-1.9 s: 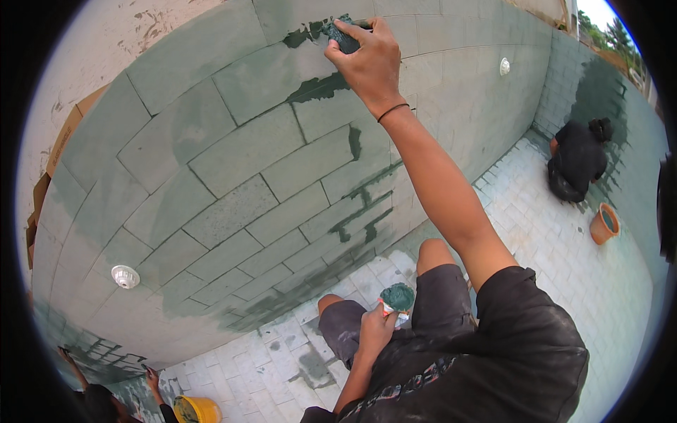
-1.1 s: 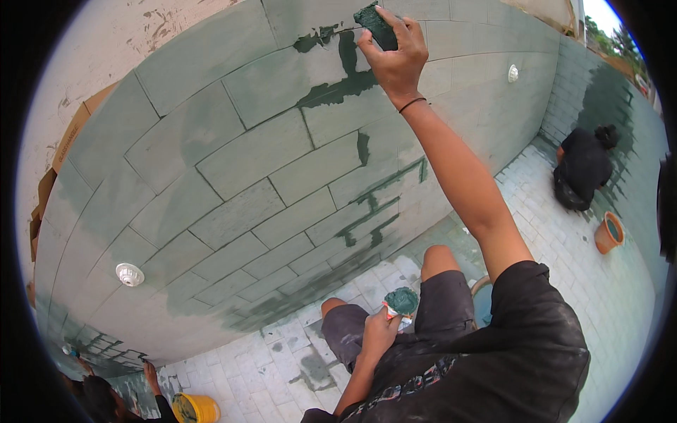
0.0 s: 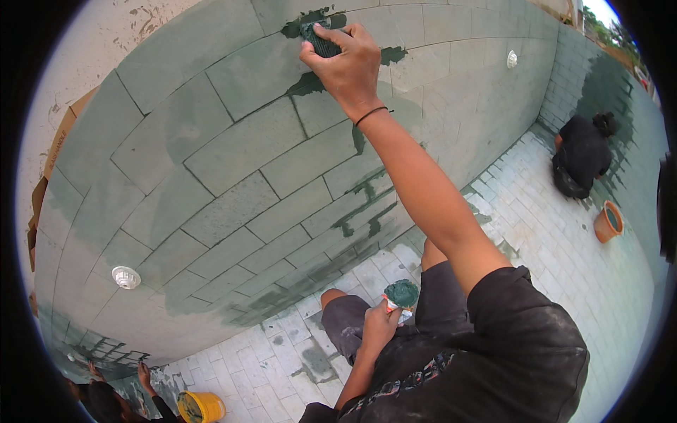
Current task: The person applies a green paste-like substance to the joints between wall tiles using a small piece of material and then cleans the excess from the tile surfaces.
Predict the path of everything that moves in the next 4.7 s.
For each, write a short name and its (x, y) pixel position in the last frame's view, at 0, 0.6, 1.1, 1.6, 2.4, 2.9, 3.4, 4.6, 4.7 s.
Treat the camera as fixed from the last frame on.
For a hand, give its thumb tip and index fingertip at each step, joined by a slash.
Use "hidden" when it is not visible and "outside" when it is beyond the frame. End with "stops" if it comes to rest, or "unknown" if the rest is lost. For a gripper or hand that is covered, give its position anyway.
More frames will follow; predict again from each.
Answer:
small dark rubber grout spreader: (322, 39) (306, 44) (335, 34) (329, 47) (374, 15) (354, 30) (341, 25) (368, 41) (372, 40)
right hand: (308, 46)/(318, 29) (293, 51)/(301, 33) (322, 39)/(332, 26) (317, 53)/(323, 35) (365, 18)/(361, 0) (339, 33)/(342, 18) (332, 30)/(334, 15) (355, 43)/(362, 28) (359, 42)/(367, 27)

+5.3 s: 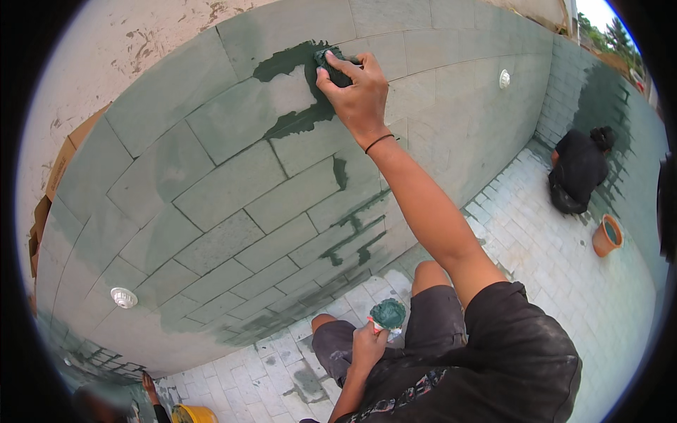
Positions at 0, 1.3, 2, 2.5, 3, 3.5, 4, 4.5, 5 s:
small dark rubber grout spreader: (335, 67) (384, 103) (393, 298) (392, 295) (389, 288) (387, 298) (390, 296) (412, 282) (395, 167)
putty knife loaded with green paste: (386, 316) (381, 316) (390, 311) (390, 308) (393, 307) (391, 310) (392, 311) (396, 301) (382, 302)
left hand: (387, 327)/(380, 327) (383, 326)/(378, 325) (386, 318)/(383, 316) (388, 316)/(384, 313) (389, 319)/(383, 303) (388, 318)/(383, 307) (388, 317)/(385, 309) (392, 314)/(389, 311) (387, 311)/(385, 307)
right hand: (321, 72)/(329, 55) (385, 112)/(379, 100) (396, 302)/(392, 293) (389, 299)/(391, 293) (382, 288)/(389, 281) (384, 300)/(390, 294) (386, 301)/(389, 295) (400, 268)/(406, 277) (408, 157)/(392, 156)

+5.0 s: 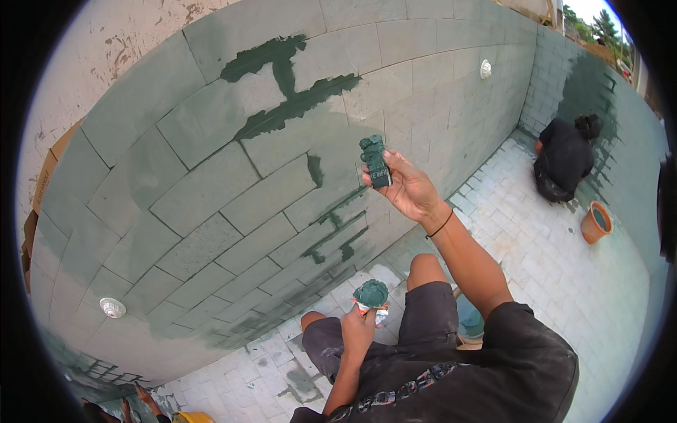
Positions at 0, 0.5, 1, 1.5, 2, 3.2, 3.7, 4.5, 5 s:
small dark rubber grout spreader: (374, 161) (330, 51) (334, 52) (344, 45) (353, 24) outside (336, 4) (347, 17) (356, 4)
right hand: (388, 150)/(371, 150) (317, 56)/(323, 35) (328, 56)/(334, 40) (337, 52)/(338, 36) (343, 31)/(347, 12) outside (352, 6)/outside (353, 27)/(336, 14) (351, 5)/outside

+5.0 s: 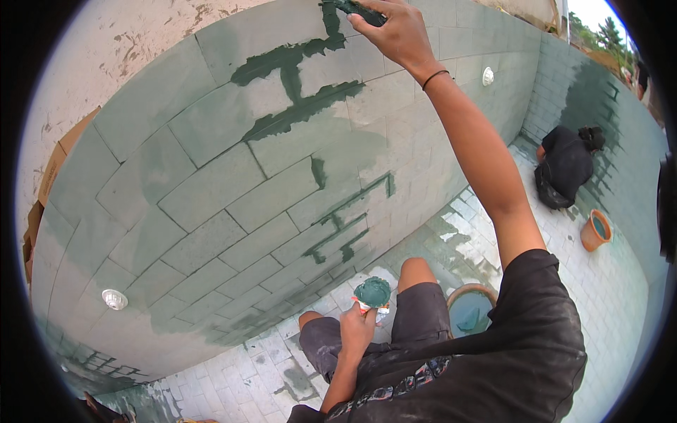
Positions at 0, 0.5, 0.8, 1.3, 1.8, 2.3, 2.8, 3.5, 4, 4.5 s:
small dark rubber grout spreader: (361, 13) (350, 24) (345, 30) (328, 55) (317, 48) (367, 37) (399, 56) (367, 50) (369, 49) (387, 45)
right hand: (355, 14)/outside (330, 1)/outside (339, 39)/(342, 29) (331, 63)/(317, 52) (324, 54)/(307, 49) (372, 47)/(360, 35) (399, 51)/(394, 44) (357, 55)/(360, 40) (363, 51)/(365, 39) (376, 49)/(379, 38)

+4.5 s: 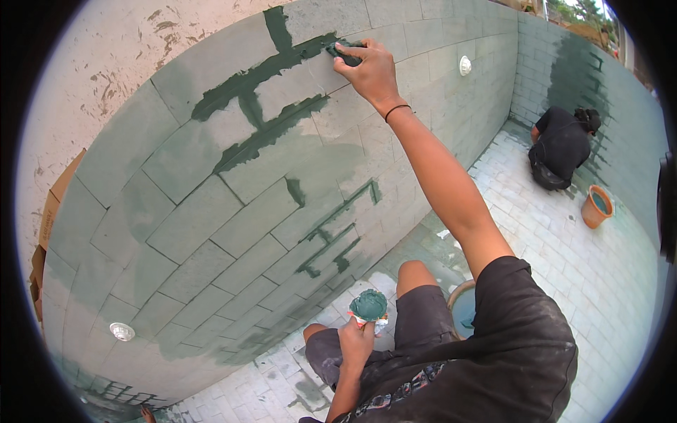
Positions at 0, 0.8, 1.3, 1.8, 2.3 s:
small dark rubber grout spreader: (347, 53) (356, 44) (366, 46) (366, 41) (340, 49)
right hand: (336, 59)/(338, 47) (343, 51)/(346, 37) (357, 48)/(358, 35) (353, 28)/(365, 41) (329, 35)/(340, 48)

